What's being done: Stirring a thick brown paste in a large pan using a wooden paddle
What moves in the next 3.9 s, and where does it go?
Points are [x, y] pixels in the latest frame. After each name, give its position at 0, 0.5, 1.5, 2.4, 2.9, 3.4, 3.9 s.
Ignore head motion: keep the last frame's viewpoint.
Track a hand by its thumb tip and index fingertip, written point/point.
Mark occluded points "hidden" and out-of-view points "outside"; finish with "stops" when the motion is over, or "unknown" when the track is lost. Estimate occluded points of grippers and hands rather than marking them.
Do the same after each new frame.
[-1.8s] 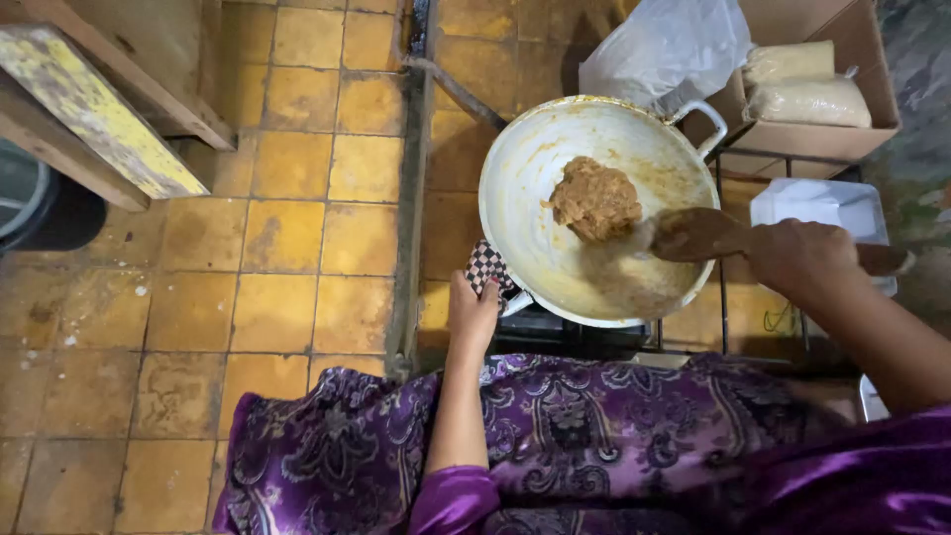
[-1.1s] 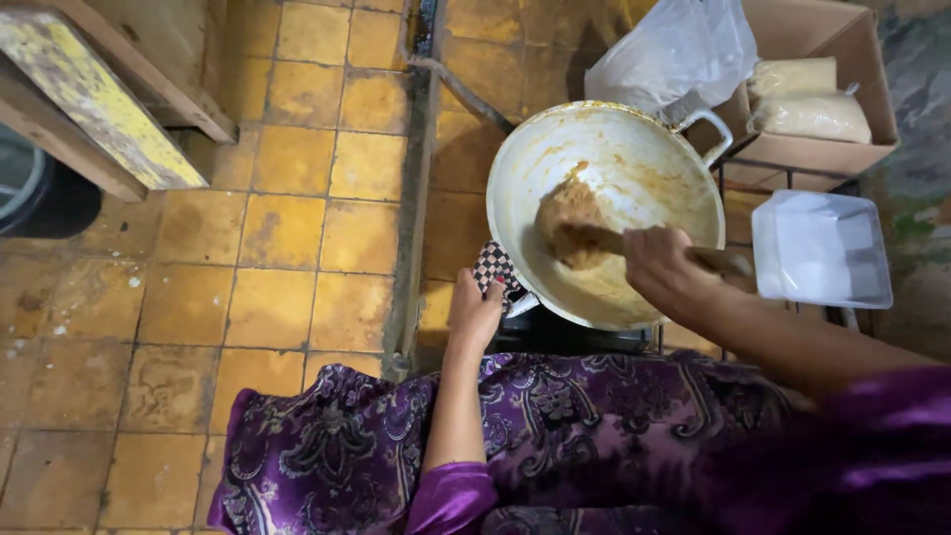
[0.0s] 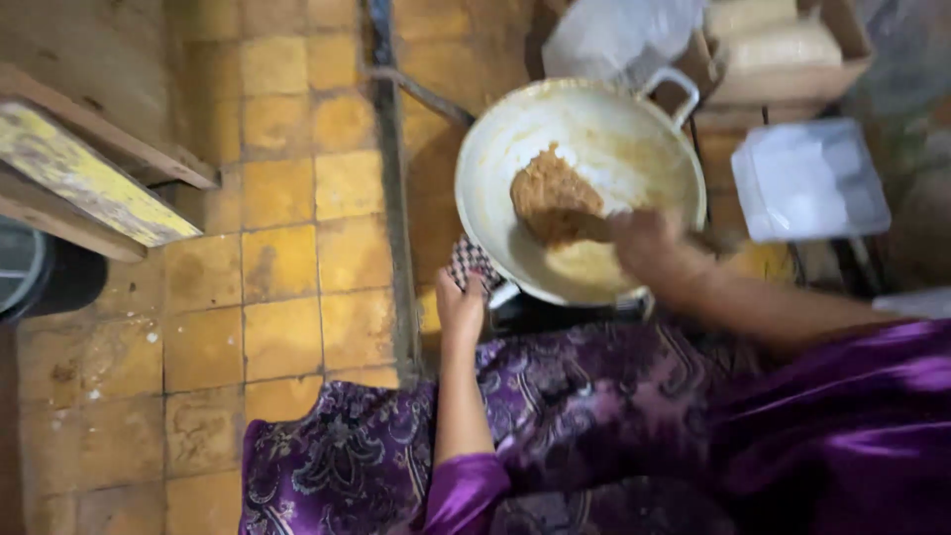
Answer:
wooden paddle: [632, 232] [701, 164] [604, 203] [687, 169] [644, 175] [596, 192] [587, 207]
lump of thick brown paste: [554, 198] [562, 188] [546, 220] [547, 213] [537, 200] [531, 196] [526, 194]
right hand: [633, 238]/[618, 223] [698, 174]/[697, 165] [603, 225]/[603, 212] [690, 180]/[668, 176] [642, 191]/[637, 173] [600, 194]/[598, 190] [582, 204]/[581, 207]

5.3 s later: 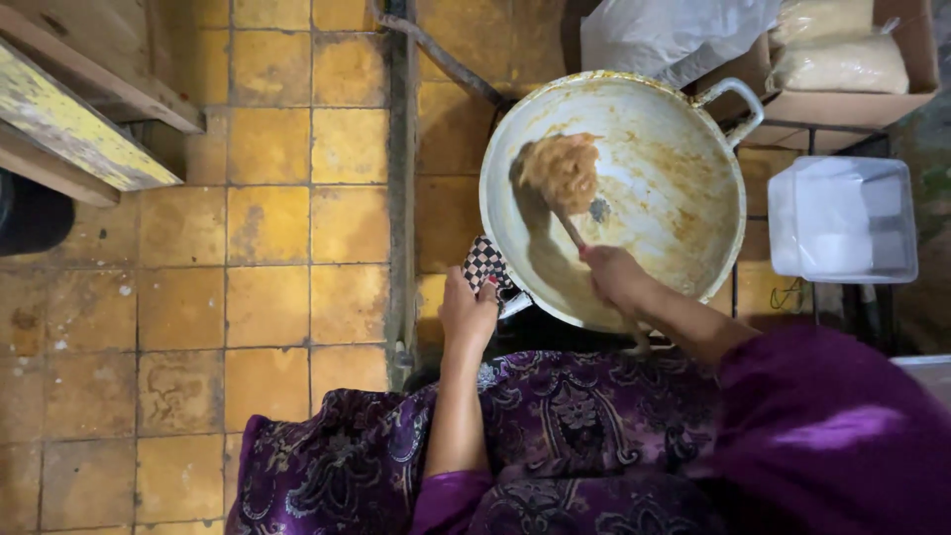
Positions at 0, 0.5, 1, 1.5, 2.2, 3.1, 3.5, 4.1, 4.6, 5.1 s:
wooden paddle: [585, 250] [713, 282] [755, 243] [663, 257] [636, 251] [668, 147] [637, 206] [612, 233] [621, 283] [724, 226]
lump of thick brown paste: [562, 169] [599, 188] [598, 191] [587, 196] [579, 190] [569, 198] [565, 217] [557, 209] [572, 224] [563, 212]
right hand: [587, 253]/[580, 262] [714, 269]/[692, 284] [728, 263]/[746, 202] [667, 256]/[661, 246] [632, 250]/[627, 239] [656, 154]/[652, 150] [631, 223]/[628, 214] [611, 231]/[608, 232] [622, 292]/[612, 295] [720, 225]/[718, 232]

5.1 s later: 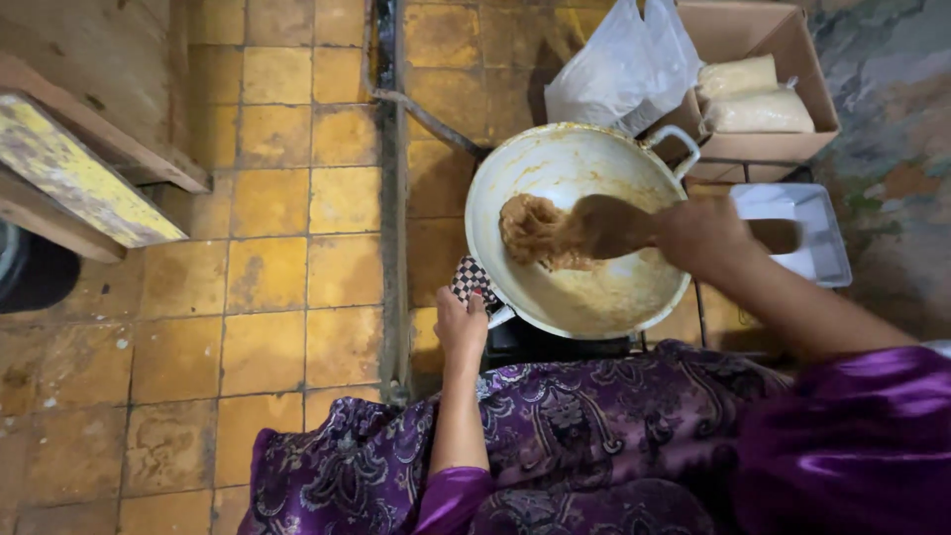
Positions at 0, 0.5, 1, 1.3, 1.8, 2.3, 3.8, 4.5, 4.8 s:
wooden paddle: [676, 230] [643, 224] [610, 237] [617, 281] [691, 216] [645, 276] [618, 250] [668, 192] [613, 195]
lump of thick brown paste: [539, 232] [540, 219] [536, 214] [536, 229] [537, 222] [533, 225] [572, 220] [568, 215] [563, 226]
right hand: [673, 230]/[673, 236] [632, 231]/[626, 227] [605, 238]/[605, 236] [623, 287]/[618, 283] [678, 221]/[678, 217] [626, 281]/[635, 279] [638, 273]/[648, 298] [660, 194]/[660, 188] [621, 199]/[609, 187]

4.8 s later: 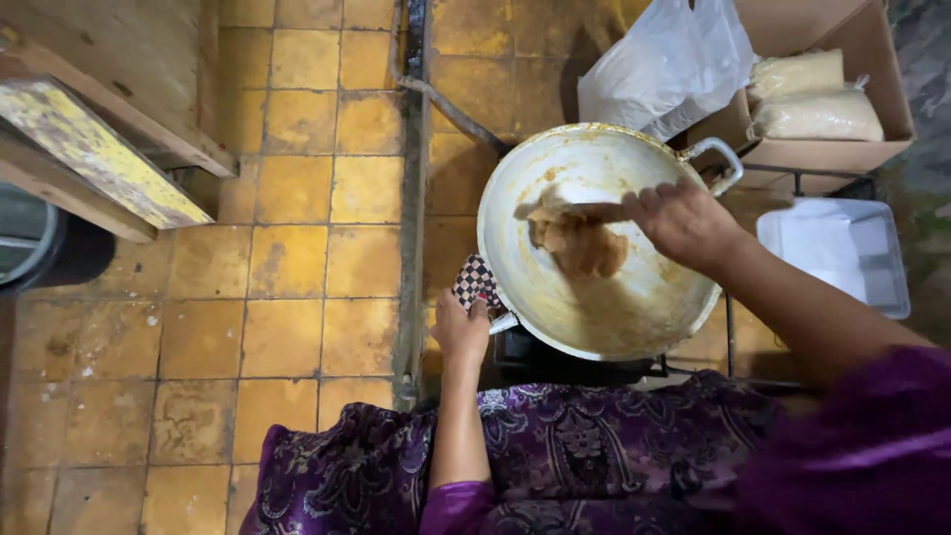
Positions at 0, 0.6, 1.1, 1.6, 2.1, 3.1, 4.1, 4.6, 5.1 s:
wooden paddle: [639, 211] [651, 282] [637, 289] [742, 258] [671, 242] [624, 263] [710, 248] [626, 170] [641, 222]
lump of thick brown paste: [582, 241] [571, 254] [573, 246] [569, 238] [561, 232] [558, 228] [571, 235] [567, 243] [565, 234]
right hand: [648, 215]/[635, 202] [644, 281]/[648, 286] [633, 291]/[633, 294] [713, 253]/[729, 246] [652, 242]/[658, 232] [606, 250]/[605, 250] [688, 237]/[706, 239] [610, 188]/[605, 187] [631, 238]/[627, 234]

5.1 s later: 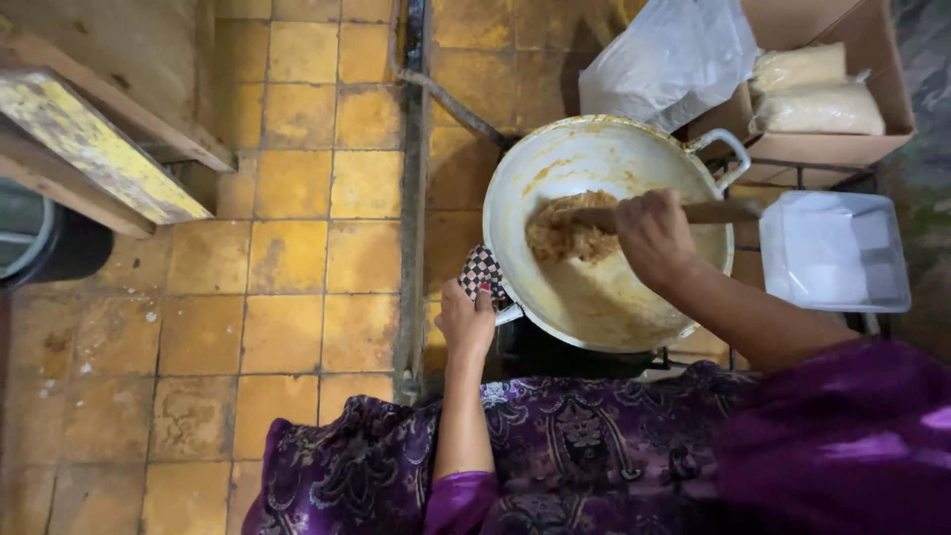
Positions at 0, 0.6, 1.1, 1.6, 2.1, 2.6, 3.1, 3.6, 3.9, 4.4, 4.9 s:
wooden paddle: [646, 215] [717, 221] [732, 253] [596, 263] [711, 255] [784, 260] [670, 164] [682, 225] [643, 241] [662, 231] [747, 223]
lump of thick brown paste: [571, 227] [566, 231] [578, 233] [557, 177] [583, 203] [583, 203] [583, 194] [584, 224] [571, 229] [563, 232] [562, 221]
right hand: [636, 231]/[632, 227] [707, 223]/[690, 216] [699, 270]/[711, 239] [583, 234]/[570, 266] [706, 231]/[686, 273] [767, 263]/[769, 257] [685, 172]/[669, 142] [686, 238]/[663, 219] [639, 254]/[626, 221] [649, 232]/[637, 215] [734, 227]/[720, 216]

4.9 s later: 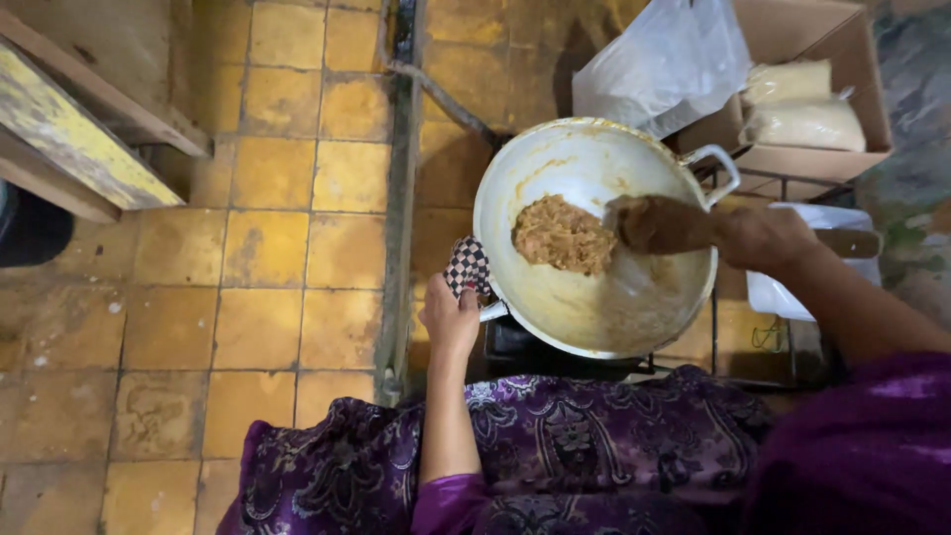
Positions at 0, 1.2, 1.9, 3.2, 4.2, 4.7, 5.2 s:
wooden paddle: [736, 233] [693, 284] [684, 245] [746, 279] [599, 293] [635, 273] [661, 272]
lump of thick brown paste: [565, 235] [565, 235] [565, 235] [565, 235] [565, 235] [561, 223] [583, 229]
right hand: [723, 236]/[710, 225] [699, 227]/[679, 309] [668, 254]/[681, 247] [722, 298]/[722, 262] [577, 279]/[595, 301] [631, 258]/[629, 277] [690, 296]/[689, 293]

